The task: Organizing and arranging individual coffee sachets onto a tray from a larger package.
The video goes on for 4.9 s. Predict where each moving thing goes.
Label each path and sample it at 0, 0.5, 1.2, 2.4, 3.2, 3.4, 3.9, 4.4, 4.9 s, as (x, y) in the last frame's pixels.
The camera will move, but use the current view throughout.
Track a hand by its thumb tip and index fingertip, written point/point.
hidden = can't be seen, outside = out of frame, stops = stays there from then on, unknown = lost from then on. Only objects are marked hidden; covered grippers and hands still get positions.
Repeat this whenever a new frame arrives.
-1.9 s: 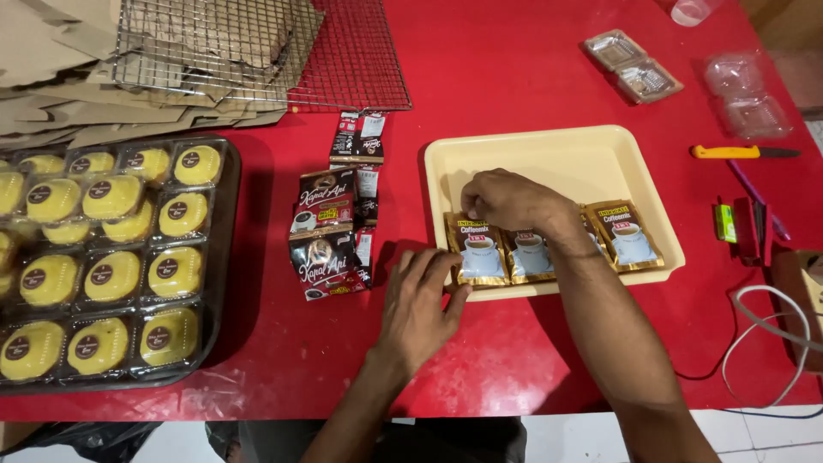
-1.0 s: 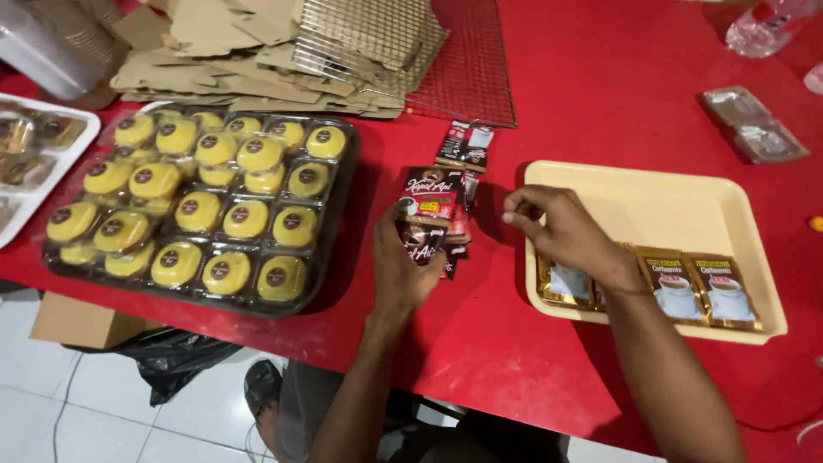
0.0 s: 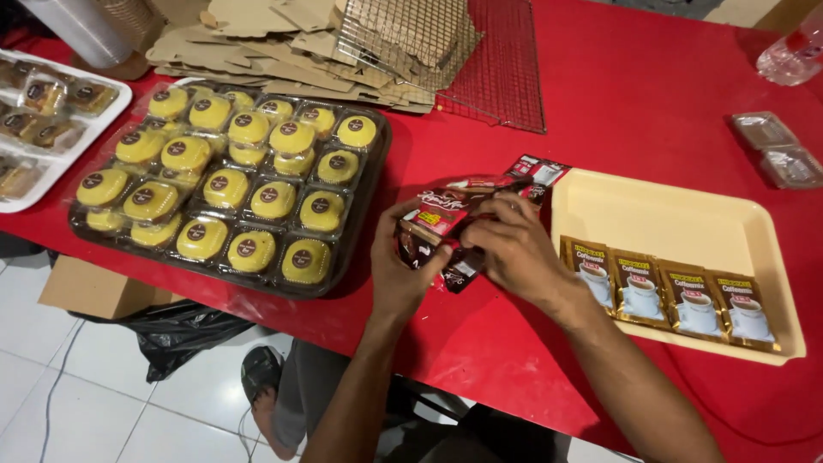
strip of red-black Kapal Api coffee sachets: (453, 219) (451, 225) (445, 230) (436, 221) (437, 217) (435, 214) (430, 215) (427, 208) (426, 206)
left hand: (455, 250)/(421, 204) (448, 256)/(399, 205) (426, 228)/(383, 188) (507, 292)/(506, 259) (483, 293)/(478, 290) (494, 290)/(481, 282) (503, 275)/(476, 282) (505, 263)/(473, 277) (523, 267)/(493, 283)
right hand: (486, 233)/(471, 248) (504, 261)/(504, 263) (536, 238)/(509, 222) (541, 271)/(523, 273) (506, 291)/(495, 302) (496, 281)/(494, 290) (494, 265)/(507, 279) (495, 251)/(485, 266) (522, 258)/(531, 282)

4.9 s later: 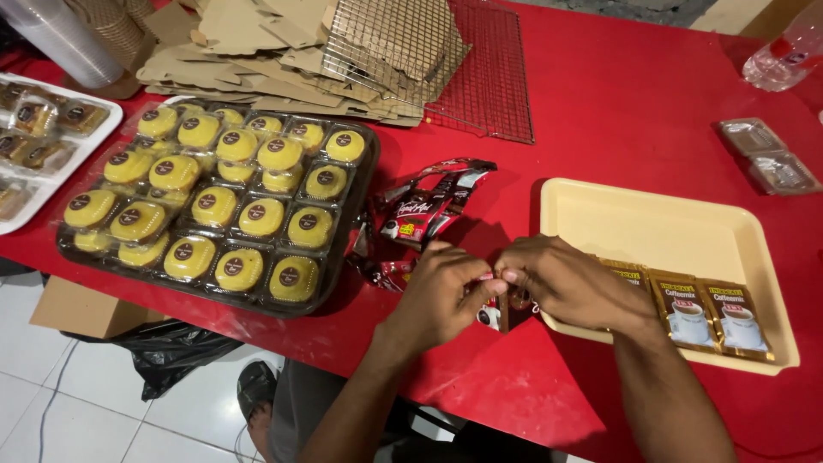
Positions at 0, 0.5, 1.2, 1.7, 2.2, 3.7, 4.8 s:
single red-black Kapal Api coffee sachet: hidden hidden (546, 307) (525, 289) (519, 280) (535, 303) (541, 249)
left hand: (508, 283)/(479, 298) (513, 273)/(483, 295) (525, 297)/(503, 297) (514, 280)/(494, 278) (490, 279)/(482, 276) (497, 307)/(482, 300) (515, 297)/(507, 264)
right hand: (507, 272)/(517, 297) (507, 258)/(509, 287) (526, 296)/(526, 304) (508, 270)/(497, 281) (507, 292)/(514, 282) (499, 299)/(507, 296) (526, 230)/(524, 232)

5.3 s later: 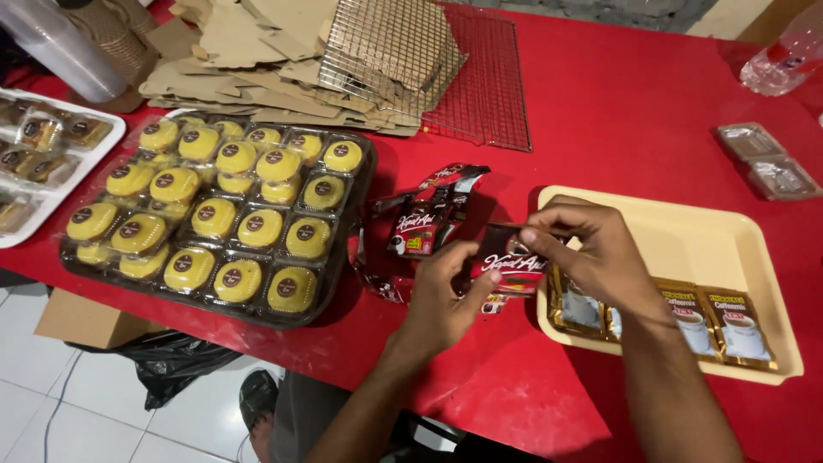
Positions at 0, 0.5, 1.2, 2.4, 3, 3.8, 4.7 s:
single red-black Kapal Api coffee sachet: (512, 261) (524, 237) (507, 274) (520, 324) (516, 290) (510, 291) (501, 280)
left hand: (503, 278)/(488, 258) (486, 272)/(474, 236) (512, 293)/(504, 288) (519, 319)/(523, 311) (506, 309)/(498, 316) (518, 325)/(505, 300) (524, 322)/(524, 328)
right hand: (522, 239)/(520, 236) (548, 214)/(554, 222) (527, 262)/(542, 277) (507, 282)/(531, 294) (550, 264)/(540, 266) (538, 249)/(531, 259) (541, 253)/(545, 263)

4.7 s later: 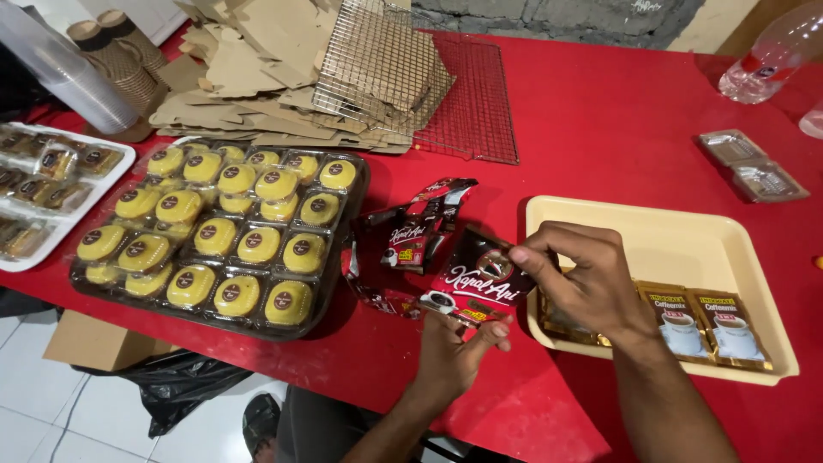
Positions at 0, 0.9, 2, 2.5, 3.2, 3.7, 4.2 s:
single red-black Kapal Api coffee sachet: (480, 280) (478, 277) (501, 347) (518, 350) (524, 354) (513, 331) (495, 335)
left hand: (506, 322)/(506, 328) (491, 320)/(478, 348) (521, 381)/(539, 346) (529, 378)/(553, 359) (527, 383)/(549, 372) (517, 354)/(523, 347) (498, 324)/(484, 339)
right hand: (513, 252)/(518, 262) (516, 261)/(526, 270) (475, 312)/(495, 321) (494, 313)/(524, 326) (503, 322)/(529, 331) (495, 297)/(511, 308) (478, 301)/(499, 314)

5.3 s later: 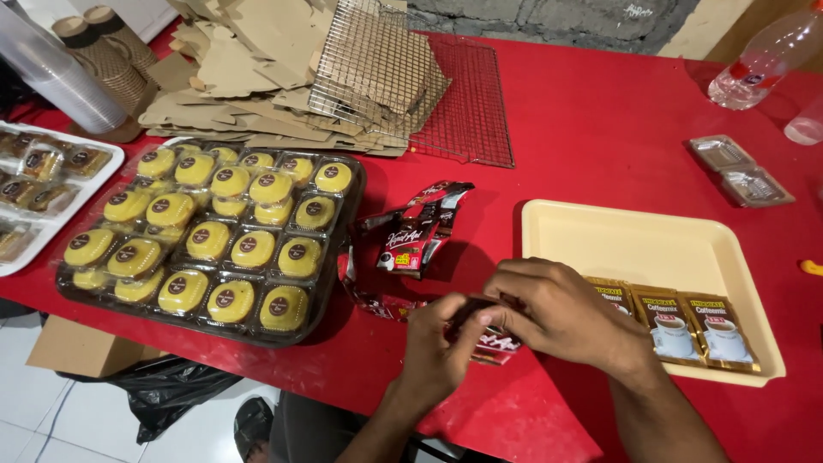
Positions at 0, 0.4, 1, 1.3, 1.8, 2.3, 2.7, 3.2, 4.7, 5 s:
single red-black Kapal Api coffee sachet: (491, 334) (495, 325) (526, 316) (511, 325) (499, 282) (539, 218) (548, 200) (543, 196) (527, 210) (524, 204)
left hand: (486, 313)/(478, 331) (478, 316)/(475, 325) (476, 313)/(480, 310) (476, 330)/(472, 321) (498, 281)/(504, 267) (570, 218)/(564, 209) (561, 207)/(555, 200) (557, 209)/(557, 201) (532, 202)/(540, 190) (525, 194)/(525, 195)
right hand: (478, 316)/(494, 310) (491, 299)/(501, 306) (527, 292)/(542, 301) (510, 307)/(523, 313) (510, 257)/(518, 261) (575, 189)/(571, 195) (637, 179)/(631, 185) (593, 191)/(599, 186) (556, 180)/(546, 198) (573, 174)/(553, 183)

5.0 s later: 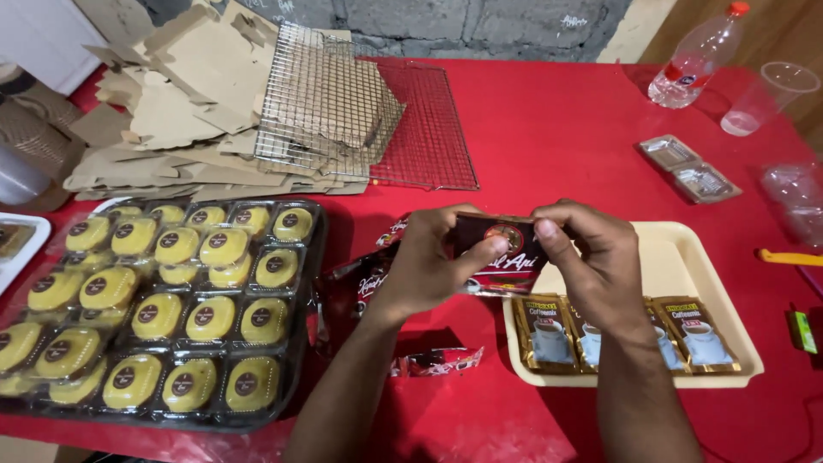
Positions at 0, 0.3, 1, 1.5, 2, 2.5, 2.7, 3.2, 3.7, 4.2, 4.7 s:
single red-black Kapal Api coffee sachet: (499, 256) (487, 252) (473, 230) (478, 265) (475, 246) (470, 287) (474, 280) (484, 286) (492, 247) (473, 287) (477, 315)
left hand: (499, 246)/(499, 248) (495, 235)/(485, 246) (465, 213)/(462, 207) (479, 244)/(474, 218) (444, 215)/(437, 218) (472, 244)/(475, 237) (472, 255)/(484, 252) (477, 261)/(471, 260) (481, 259)/(477, 226) (479, 282)/(466, 266) (491, 322)/(481, 322)
right hand: (545, 220)/(525, 229) (535, 225)/(525, 226) (480, 268)/(475, 241) (496, 269)/(492, 261) (521, 246)/(532, 250) (516, 248)/(522, 261) (478, 282)/(489, 274) (480, 290)/(491, 281) (504, 253)/(513, 216) (478, 248)/(489, 280) (468, 276)/(486, 302)

